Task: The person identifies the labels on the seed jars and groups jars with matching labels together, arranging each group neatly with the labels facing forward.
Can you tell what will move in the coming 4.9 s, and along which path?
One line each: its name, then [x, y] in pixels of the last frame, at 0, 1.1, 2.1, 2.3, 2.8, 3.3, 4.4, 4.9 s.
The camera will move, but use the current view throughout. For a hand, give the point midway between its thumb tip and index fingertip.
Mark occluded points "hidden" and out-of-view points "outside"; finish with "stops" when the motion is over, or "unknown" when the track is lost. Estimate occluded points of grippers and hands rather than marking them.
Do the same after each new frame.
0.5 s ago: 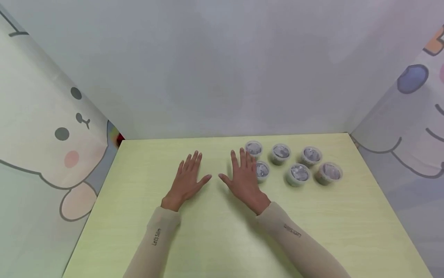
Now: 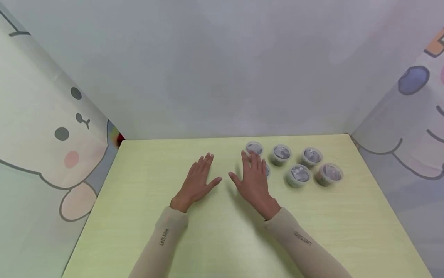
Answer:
small clear seed jar with purple label: [266, 171] [266, 171] [260, 172] [260, 172] [259, 173] [254, 173] [245, 177] [239, 178]
right hand: [237, 164] [263, 169] [265, 172] [265, 172] [264, 173] [260, 174] [252, 175] [247, 174]

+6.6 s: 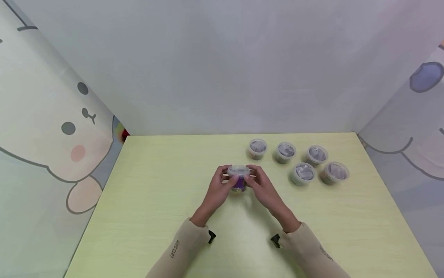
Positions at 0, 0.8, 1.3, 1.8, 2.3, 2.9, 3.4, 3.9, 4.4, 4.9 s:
small clear seed jar with purple label: [238, 178] [240, 181] [238, 180] [239, 181] [240, 181] [237, 181] [238, 182] [238, 182] [231, 181] [215, 177]
left hand: [235, 172] [234, 173] [233, 173] [234, 175] [233, 172] [232, 173] [232, 176] [233, 175] [226, 174] [208, 172]
right hand: [246, 172] [248, 171] [247, 172] [244, 174] [248, 173] [245, 173] [243, 175] [244, 174] [236, 173] [218, 171]

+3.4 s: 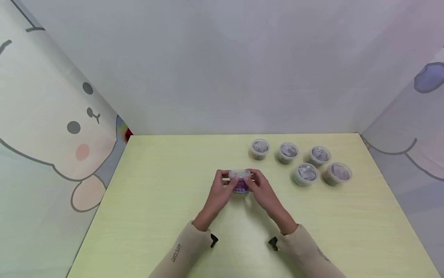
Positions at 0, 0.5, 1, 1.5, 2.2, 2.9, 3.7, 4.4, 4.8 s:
small clear seed jar with purple label: [240, 181] [240, 182] [234, 181] [217, 176] [199, 170] [193, 164] [189, 162] stops
left hand: [235, 175] [235, 174] [229, 174] [211, 171] [192, 166] [185, 160] [181, 159] stops
right hand: [245, 175] [247, 174] [239, 173] [220, 170] [201, 166] [194, 160] [190, 159] stops

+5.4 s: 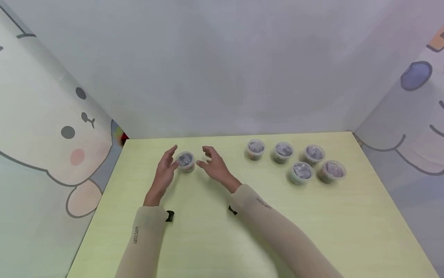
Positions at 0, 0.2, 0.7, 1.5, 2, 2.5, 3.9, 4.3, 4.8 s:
small clear seed jar with red label: [255, 150] [255, 150] [255, 150] [255, 150] [255, 150] [255, 150] [255, 151] [252, 155] [244, 164]
left hand: [175, 154] [180, 152] [199, 153] [227, 157] [237, 156] [242, 152] [247, 153] [244, 155] [237, 160]
right hand: [199, 155] [206, 152] [222, 153] [252, 159] [261, 159] [263, 156] [258, 149] [255, 154] [248, 162]

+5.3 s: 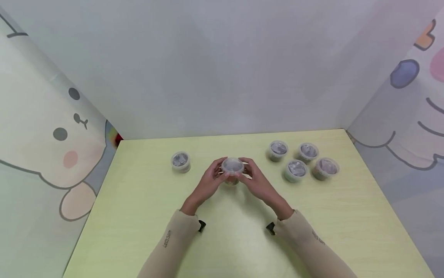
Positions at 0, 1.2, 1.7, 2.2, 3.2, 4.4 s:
small clear seed jar with red label: [232, 170] [227, 176] [226, 177] [227, 178] [226, 180] [224, 180]
left hand: [228, 166] [222, 170] [222, 171] [222, 170] [222, 173] [219, 173]
right hand: [237, 167] [232, 171] [232, 171] [233, 170] [233, 172] [229, 172]

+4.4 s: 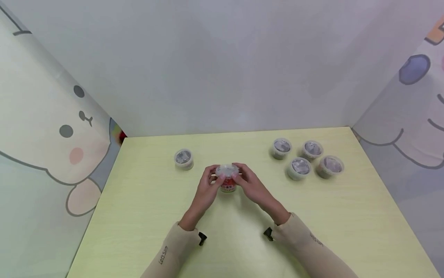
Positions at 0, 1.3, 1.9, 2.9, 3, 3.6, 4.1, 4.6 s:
small clear seed jar with red label: [227, 178] [223, 161] [222, 158] stops
left hand: [222, 171] [218, 157] [217, 154] [217, 153] [217, 153] [214, 153] [214, 156] [224, 158]
right hand: [231, 170] [227, 157] [226, 153] [226, 152] [226, 152] [232, 152] [242, 156] [258, 156]

